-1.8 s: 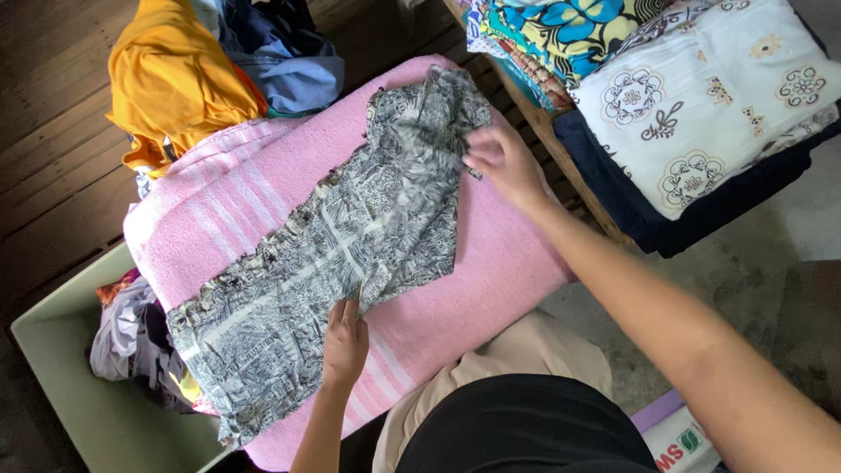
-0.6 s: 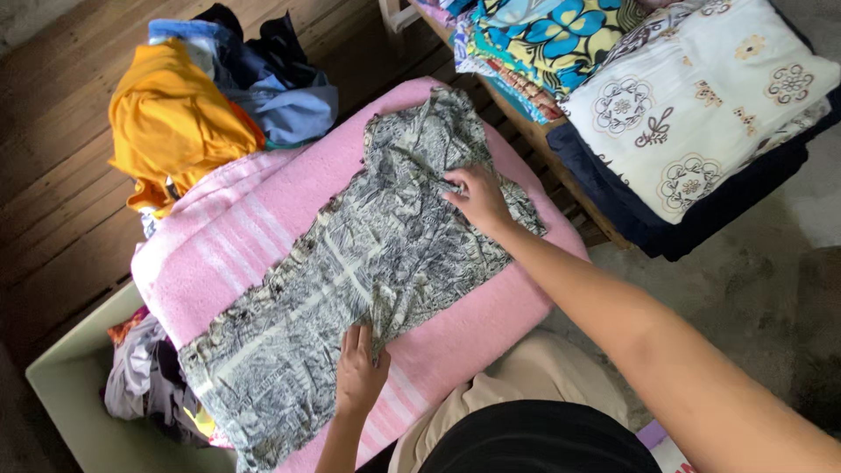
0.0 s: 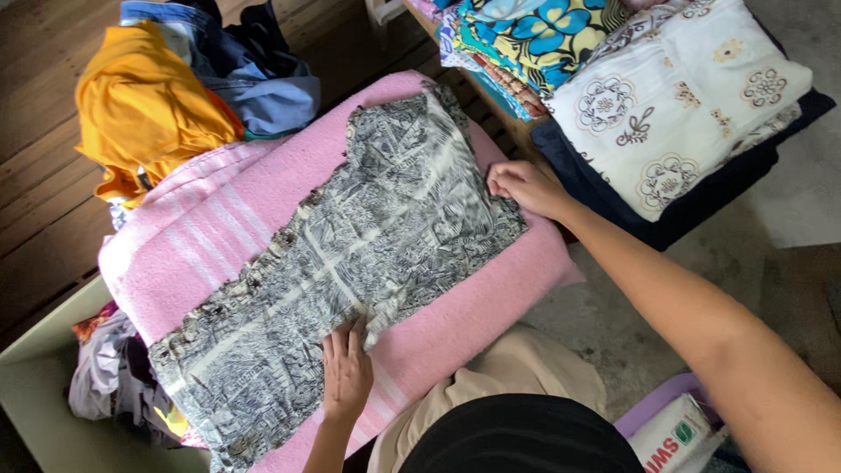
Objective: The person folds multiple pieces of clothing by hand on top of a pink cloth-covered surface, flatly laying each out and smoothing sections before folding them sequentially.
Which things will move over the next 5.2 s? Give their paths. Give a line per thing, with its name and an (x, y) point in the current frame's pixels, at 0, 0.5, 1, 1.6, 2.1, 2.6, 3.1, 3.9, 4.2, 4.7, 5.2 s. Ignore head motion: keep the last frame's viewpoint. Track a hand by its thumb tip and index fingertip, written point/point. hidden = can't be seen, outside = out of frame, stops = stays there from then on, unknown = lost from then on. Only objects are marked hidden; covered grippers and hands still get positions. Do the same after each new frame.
black and cream patterned garment: (335, 269) (337, 269) (335, 270) (336, 275) (338, 272) (350, 278) (359, 267) (355, 285) (350, 285) (272, 215) (241, 186)
left hand: (356, 353)/(358, 316) (356, 358)/(364, 315) (358, 360)/(364, 316) (353, 360)/(363, 321) (321, 384)/(333, 328) (291, 399)/(287, 346) (345, 377)/(342, 385) (336, 342)/(396, 329) (247, 368)/(288, 335) (21, 319)/(41, 279) outside
right hand: (494, 184)/(494, 195) (490, 234)/(505, 230) (489, 234)/(495, 222) (492, 217)/(502, 207) (505, 244)/(524, 238) (516, 233)/(516, 234) (523, 230)/(513, 239) (526, 210)/(512, 213) (530, 213)/(515, 211) (476, 82)/(456, 106) (483, 5)/(462, 25)

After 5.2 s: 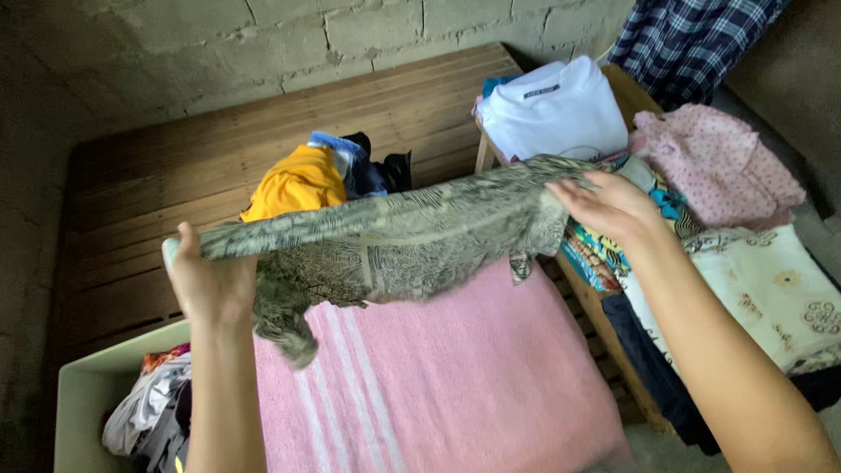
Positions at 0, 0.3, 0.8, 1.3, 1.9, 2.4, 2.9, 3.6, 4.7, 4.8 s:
black and cream patterned garment: (381, 243) (390, 167) (409, 300) (426, 344) (424, 351) (427, 354) (422, 362) (416, 361) (411, 378) (411, 370)
left hand: (181, 226)/(208, 204) (181, 192)/(213, 178) (265, 334)/(277, 310) (327, 404)/(337, 384) (318, 411)/(334, 394) (248, 421)/(261, 400) (221, 408)/(248, 396) (225, 377)/(255, 347) (295, 448)/(267, 423) (373, 409)/(356, 373)
right hand: (589, 170)/(567, 178) (560, 120)/(544, 122) (582, 277)/(572, 271) (586, 363)/(578, 360) (425, 377)/(430, 331) (430, 391)/(430, 344) (439, 394)/(437, 347) (443, 397)/(440, 349) (476, 355)/(496, 316) (502, 340)/(533, 306)

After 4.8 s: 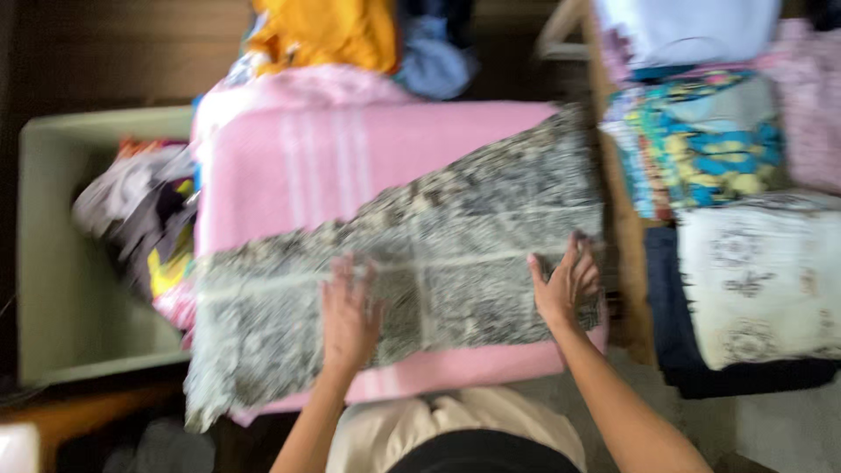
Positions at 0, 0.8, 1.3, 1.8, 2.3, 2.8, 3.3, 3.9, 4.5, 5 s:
black and cream patterned garment: (423, 269) (454, 254) (469, 232) (454, 267) (454, 258) (449, 262) (461, 264) (449, 274) (513, 279) (532, 271)
left hand: (376, 301)/(363, 262) (460, 220)/(452, 206) (503, 178)/(525, 195) (477, 188)/(473, 205) (436, 216)/(438, 177) (430, 210)/(439, 205) (425, 219)/(440, 216) (446, 248)/(457, 217) (616, 232)/(641, 219) (653, 192)/(651, 179)
right hand: (527, 259)/(573, 231) (577, 130)/(593, 134) (607, 155)/(619, 108) (630, 248)/(611, 235) (659, 200)/(653, 178) (634, 265)/(622, 255) (625, 293)/(640, 271) (619, 280)/(638, 273) (646, 311)/(638, 299) (627, 313)/(638, 296)

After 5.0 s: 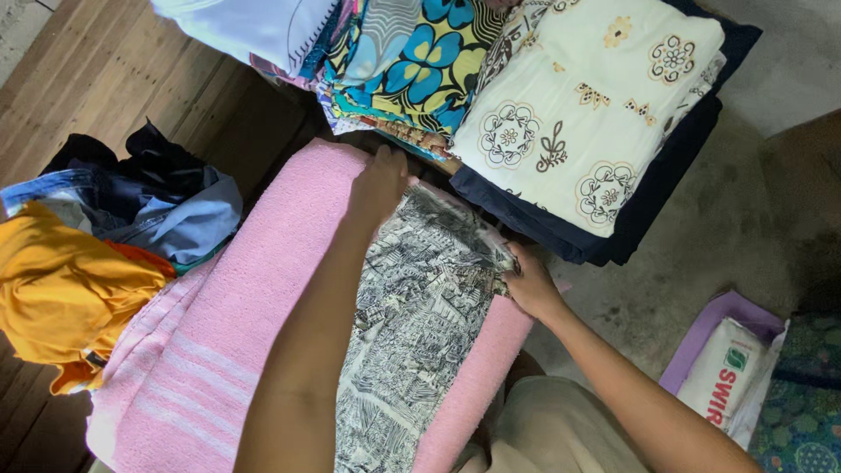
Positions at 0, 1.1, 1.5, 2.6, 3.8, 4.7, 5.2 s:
black and cream patterned garment: (401, 335) (347, 380) (337, 407) (362, 362) (380, 359) (334, 412) (332, 420)
left hand: (411, 177)/(400, 169) (462, 353)/(428, 299) (457, 339)/(428, 294) (461, 307)/(465, 295) (408, 351)/(392, 354) (434, 342)/(392, 300) (464, 361)/(434, 317)
right hand: (503, 274)/(500, 246) (441, 276)/(443, 249) (451, 266)/(453, 240) (480, 257)/(488, 260) (534, 271)/(539, 265) (445, 318)/(444, 291) (447, 286)/(455, 254)

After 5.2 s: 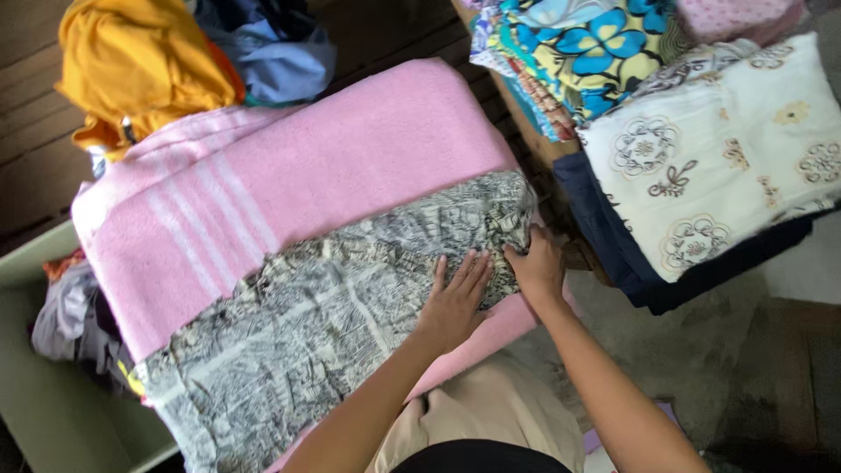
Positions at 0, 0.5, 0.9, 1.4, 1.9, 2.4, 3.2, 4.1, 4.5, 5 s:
black and cream patterned garment: (348, 302) (309, 349) (290, 367) (280, 376) (318, 345) (328, 338) (336, 335) (321, 349) (268, 378) (244, 388)
left hand: (496, 312)/(492, 262) (333, 308)/(354, 288) (303, 355)/(303, 347) (301, 392)/(274, 371) (409, 296)/(384, 277) (340, 295)/(402, 282) (339, 357)/(295, 302) (180, 416)/(204, 407) (206, 414)/(200, 413) (268, 373)/(250, 339)
right hand: (505, 247)/(529, 224) (383, 331)/(376, 287) (330, 411)/(304, 369) (366, 321)/(388, 295) (448, 255)/(441, 258) (393, 319)/(393, 268) (393, 322)/(382, 274) (385, 311)/(381, 266) (219, 433)/(225, 351) (284, 434)/(261, 373)

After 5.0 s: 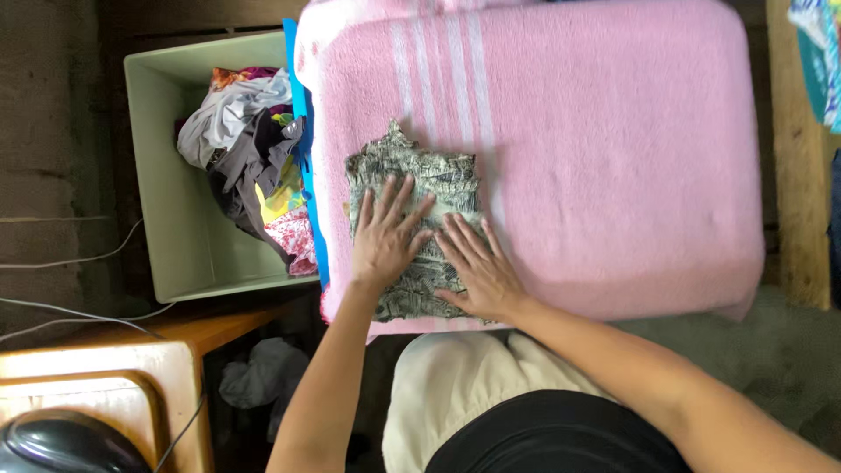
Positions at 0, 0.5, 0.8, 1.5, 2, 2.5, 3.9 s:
black and cream patterned garment: (414, 230) (419, 227) (470, 207) (611, 195) (693, 88) outside outside
left hand: (435, 229)/(436, 188) (410, 314)/(389, 259) (371, 200)/(437, 206) (575, 220)/(560, 188) (671, 113)/(666, 93) outside outside
right hand: (432, 289)/(439, 224) (449, 238)/(476, 197) (479, 227)/(460, 182) (646, 249)/(702, 177) (802, 106)/(726, 115) outside outside

